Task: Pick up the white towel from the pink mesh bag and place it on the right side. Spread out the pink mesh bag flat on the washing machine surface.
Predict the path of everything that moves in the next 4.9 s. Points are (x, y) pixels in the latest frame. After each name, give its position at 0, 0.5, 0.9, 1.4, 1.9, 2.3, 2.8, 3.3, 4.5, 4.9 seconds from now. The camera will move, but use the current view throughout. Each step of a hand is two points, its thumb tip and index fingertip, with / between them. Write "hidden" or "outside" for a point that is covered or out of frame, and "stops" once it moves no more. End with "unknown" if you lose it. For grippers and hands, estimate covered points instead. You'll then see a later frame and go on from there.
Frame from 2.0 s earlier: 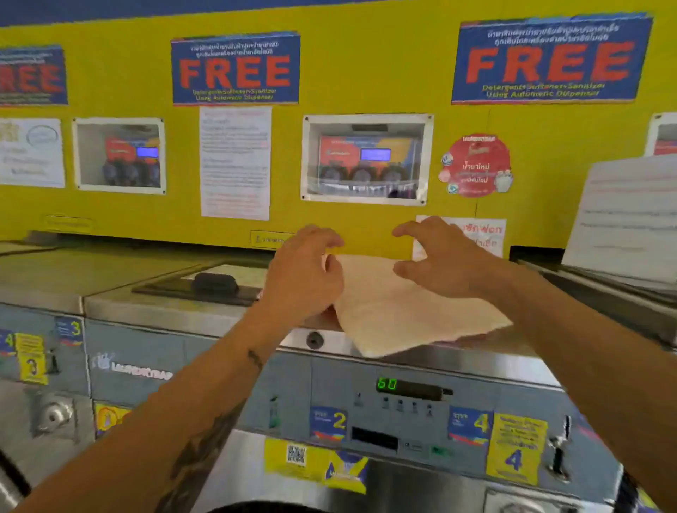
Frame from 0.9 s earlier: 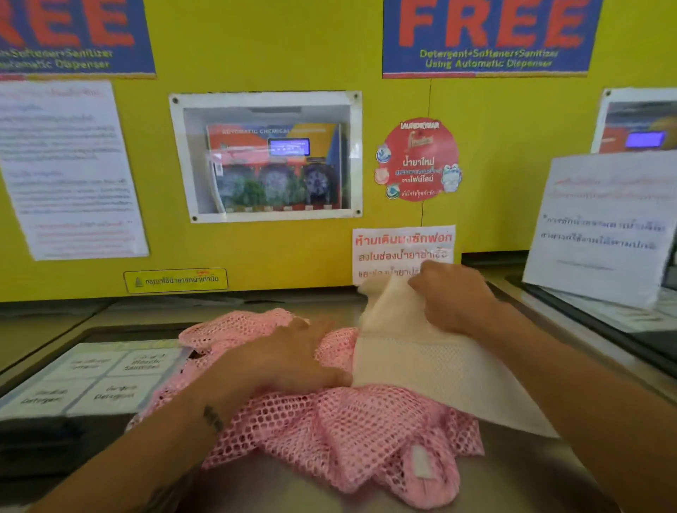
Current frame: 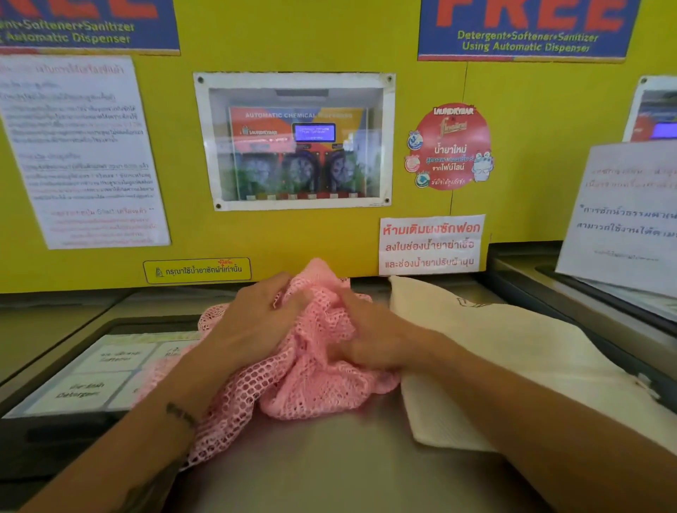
pink mesh laundry bag: (227, 391) (247, 375) (271, 379) (256, 344) (240, 344) (236, 320) (229, 333) (237, 333) (258, 398) (262, 398)
pink mesh laundry bag: (323, 354) (421, 284) (488, 337) (413, 320) stops
left hand: (309, 287)/(311, 288) (297, 298)/(303, 268) (320, 363)/(319, 298) (227, 263)/(230, 262) (169, 278)/(178, 247) (252, 352)/(259, 322) (212, 326)/(215, 279) (203, 340)/(224, 295) (241, 357)/(239, 321) (250, 344)/(258, 339)
right hand: (325, 354)/(326, 300) (468, 262)/(453, 236) (512, 330)/(505, 291) (312, 326)/(309, 287) (314, 279)/(324, 283) (293, 350)/(298, 340) (294, 293)/(289, 292) (338, 289)/(325, 286) (299, 368)/(300, 331) (302, 312)/(308, 294)

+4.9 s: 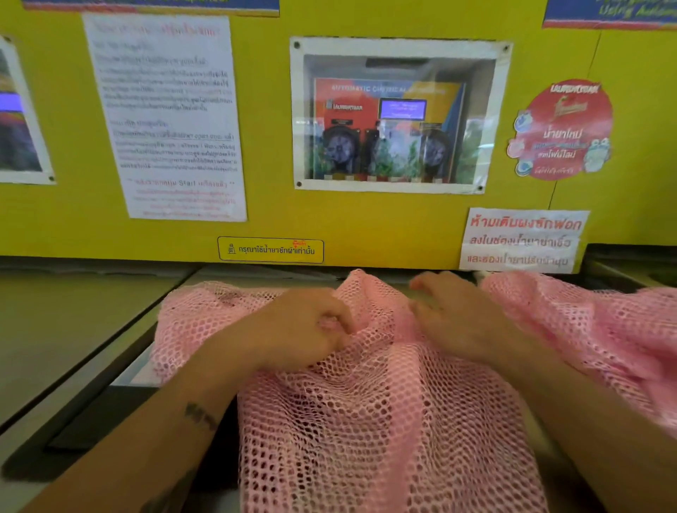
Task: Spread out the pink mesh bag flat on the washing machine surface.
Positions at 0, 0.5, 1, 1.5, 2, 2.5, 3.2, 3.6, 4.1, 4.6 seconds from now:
pink mesh laundry bag: (354, 391) (350, 392) (338, 389) (333, 392) (346, 392) (282, 418) (292, 405) (298, 386) (301, 380) (279, 399)
left hand: (353, 334)/(359, 329) (343, 330)/(336, 301) (301, 323)/(307, 284) (306, 322)/(279, 274) (236, 332)/(225, 295) (84, 363)/(125, 339) (198, 304)/(209, 287) (233, 311)/(214, 295) (222, 318)/(209, 295) (189, 306)/(180, 302)
right hand: (402, 304)/(401, 284) (418, 332)/(399, 317) (412, 288)/(400, 277) (421, 303)/(416, 285) (362, 325)/(354, 285) (227, 389)/(223, 331) (243, 372)/(235, 372) (276, 372)/(271, 330) (312, 370)/(314, 319) (237, 421)/(238, 347)

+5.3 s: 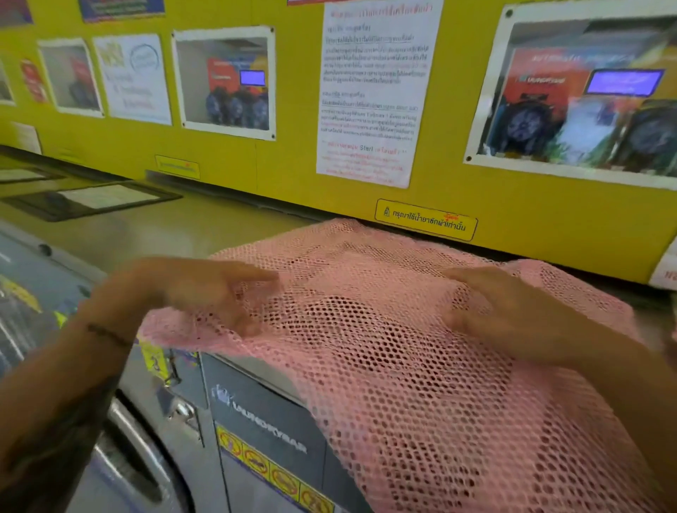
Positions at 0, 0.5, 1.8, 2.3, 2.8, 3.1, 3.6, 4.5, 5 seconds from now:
pink mesh laundry bag: (397, 360) (423, 366) (489, 412) stops
pink mesh laundry bag: outside outside outside outside (572, 353) (568, 319) (514, 260) (484, 358) (509, 359)
left hand: (267, 335)/(284, 282) (384, 299)/(370, 287) outside outside (497, 296)/(513, 262) (564, 259)/(574, 216) (490, 134)/(507, 131) (467, 311)/(459, 311) (427, 276)/(404, 269)
right hand: (443, 315)/(441, 271) (501, 357)/(496, 302) outside outside outside/(653, 290) outside/(669, 187) (638, 215)/(638, 234) (650, 376)/(583, 339) outside/(661, 319)

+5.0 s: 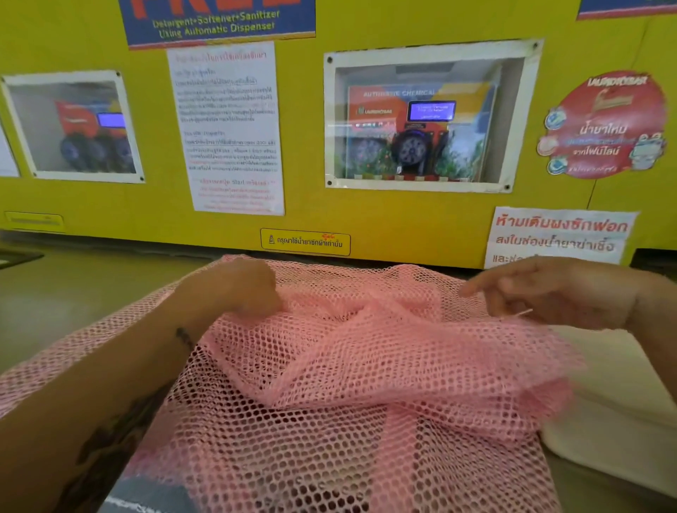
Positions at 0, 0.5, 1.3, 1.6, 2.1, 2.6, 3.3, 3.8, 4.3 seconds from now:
pink mesh laundry bag: (381, 360) (368, 351) (330, 310) (313, 315) (319, 327) (320, 316) (399, 316) (349, 376) (273, 368)
left hand: (291, 300)/(276, 296) (319, 253)/(330, 248) (245, 274)/(247, 240) (243, 265)/(244, 215) (324, 333)/(321, 307) (393, 389)/(400, 365) (387, 392)/(433, 364) (357, 370)/(351, 323) (192, 279)/(182, 259)
right hand: (496, 298)/(463, 302) (422, 297)/(410, 288) (487, 264)/(469, 255) (436, 277)/(420, 261) (460, 326)/(427, 309) (472, 293)/(456, 282) (493, 245)/(485, 227) (446, 318)/(453, 312) (314, 270)/(301, 247)

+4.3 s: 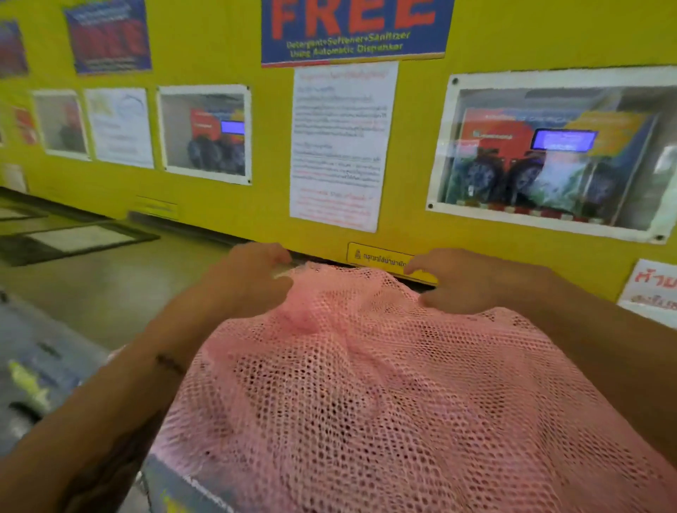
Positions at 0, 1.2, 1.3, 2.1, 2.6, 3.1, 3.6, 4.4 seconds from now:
pink mesh laundry bag: (338, 413) (338, 413) (338, 413) (338, 413) (338, 413) (338, 413) (338, 413) outside
pink mesh laundry bag: (354, 391) (313, 381) (315, 381) (322, 381) (359, 404) (359, 404) (309, 382) (334, 390)
left hand: (295, 287)/(286, 264) (250, 331)/(241, 328) (242, 318)/(240, 317) (222, 283)/(226, 261) (339, 337)/(340, 324) (617, 478)/(569, 470) outside outside
right hand: (412, 298)/(397, 270) (332, 284)/(315, 282) (330, 283)/(325, 286) (305, 280)/(294, 264) (479, 326)/(456, 299) (653, 392)/(601, 367) (602, 389)/(577, 386) (634, 382)/(579, 351)

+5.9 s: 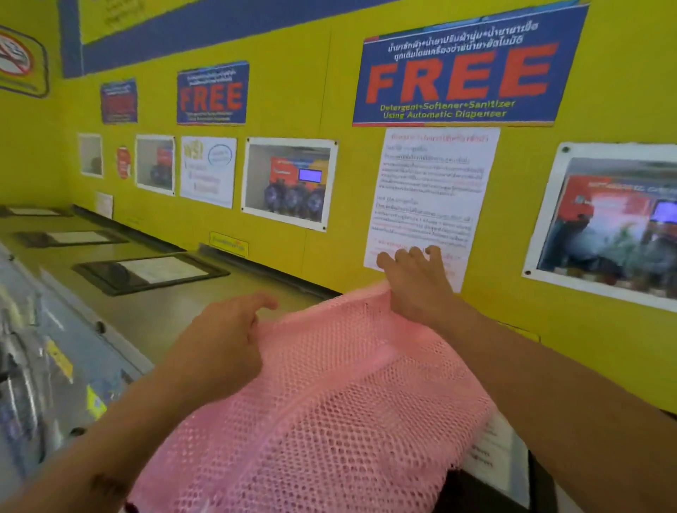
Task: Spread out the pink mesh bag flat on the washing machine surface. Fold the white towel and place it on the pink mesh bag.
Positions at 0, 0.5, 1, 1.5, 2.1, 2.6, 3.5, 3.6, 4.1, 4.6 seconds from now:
white zippered laundry bag (towel): outside outside outside outside outside outside (315, 429) (303, 426) (309, 439) (298, 474)
pink mesh laundry bag: (323, 413) (323, 426) (336, 417) outside stops
pink mesh laundry bag: (323, 402) (333, 420) (347, 411) outside stops
left hand: (249, 334)/(279, 300) (343, 401)/(344, 367) (357, 403)/(354, 370) (491, 360)/(504, 356) outside outside (233, 348)/(261, 352) (226, 347)/(252, 351) (244, 358)/(264, 351) (250, 506)/(288, 408)
right hand: (402, 293)/(386, 265) (371, 354)/(369, 347) (377, 354)/(379, 335) (556, 402)/(536, 358) outside outside (385, 394)/(374, 381) (390, 387)/(377, 368) (404, 393)/(406, 393) outside/(300, 446)

